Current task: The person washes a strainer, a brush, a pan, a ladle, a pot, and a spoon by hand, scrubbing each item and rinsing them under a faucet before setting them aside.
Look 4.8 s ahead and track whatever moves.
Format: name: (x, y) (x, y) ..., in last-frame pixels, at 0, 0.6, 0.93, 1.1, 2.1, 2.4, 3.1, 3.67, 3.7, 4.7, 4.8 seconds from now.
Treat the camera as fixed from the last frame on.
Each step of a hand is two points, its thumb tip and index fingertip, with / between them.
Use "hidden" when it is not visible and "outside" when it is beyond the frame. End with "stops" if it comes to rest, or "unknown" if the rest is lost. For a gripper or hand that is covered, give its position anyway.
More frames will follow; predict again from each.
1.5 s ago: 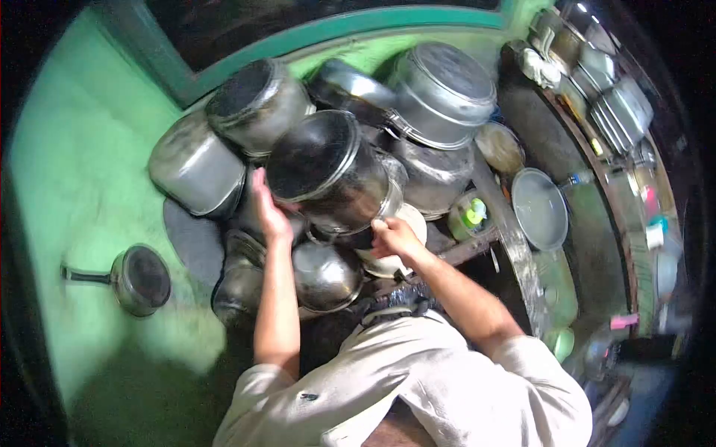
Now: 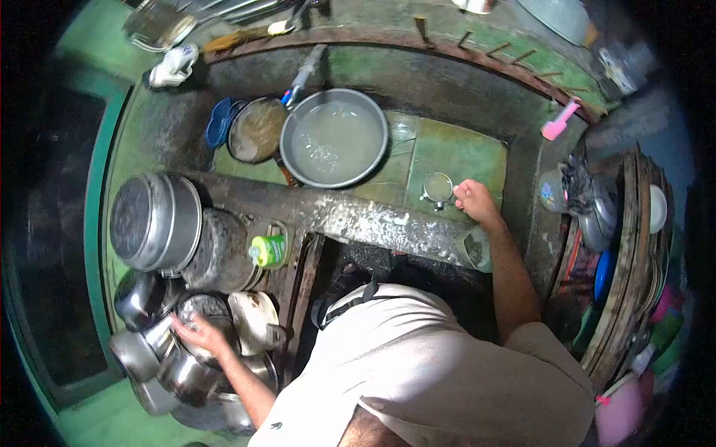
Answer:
metal spoon: hidden hidden hidden hidden (414, 178) (407, 169) (441, 201) (435, 177) (435, 180) (414, 174) (416, 173)
gray-green scrubbing pad: (474, 249) (474, 249) (474, 249) (474, 249) (474, 249) (484, 241) (459, 189) (460, 179) (457, 178) (433, 158) (433, 160)
left hand: (192, 317)/(172, 317) (289, 109)/(294, 105) (301, 127)/(309, 125) (298, 144)/(307, 143) (411, 183)/(420, 187) (403, 178)/(407, 180) (443, 207)/(454, 200) (429, 191)/(442, 176) (429, 192)/(443, 178) (410, 180)/(427, 163) (410, 180)/(428, 163)
right hand: (455, 189)/(457, 195) (477, 217)/(478, 224) (442, 196)/(449, 201) (440, 203)/(448, 204) (418, 205)/(415, 208) (474, 235)/(479, 233) (465, 187)/(471, 186) (470, 164)/(471, 164) (460, 163)/(467, 162) (434, 147)/(437, 145) (439, 145)/(438, 146)

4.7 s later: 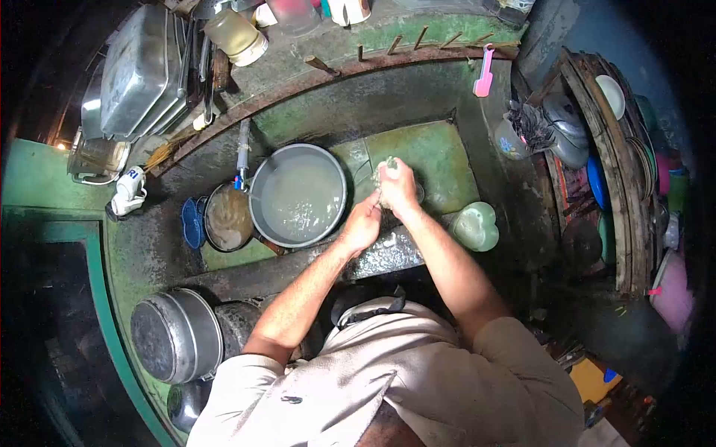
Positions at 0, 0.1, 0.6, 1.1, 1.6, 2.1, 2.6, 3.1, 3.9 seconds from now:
metal spoon: (377, 200) (378, 199) (375, 203) (376, 205) (382, 208) (390, 204) (386, 203) (394, 202) (396, 199)
gray-green scrubbing pad: (387, 175) (389, 176) (395, 194) (398, 187) (395, 184) (406, 166) (409, 160) (404, 164) (436, 169)
left hand: (375, 207)/(383, 183) (375, 208)/(384, 184) (374, 215)/(383, 205) (373, 216)/(383, 206) (381, 225)/(385, 203) (383, 223)/(387, 199) (384, 227)/(388, 206) (390, 225)/(397, 204) (388, 223)/(400, 214)
right hand: (382, 166)/(385, 162) (387, 161)/(387, 161) (396, 166)/(385, 170) (393, 172)/(391, 166) (392, 172)/(390, 169) (393, 154)/(400, 157) (390, 151)/(400, 148) (389, 154)/(402, 149) (432, 142)/(426, 151)

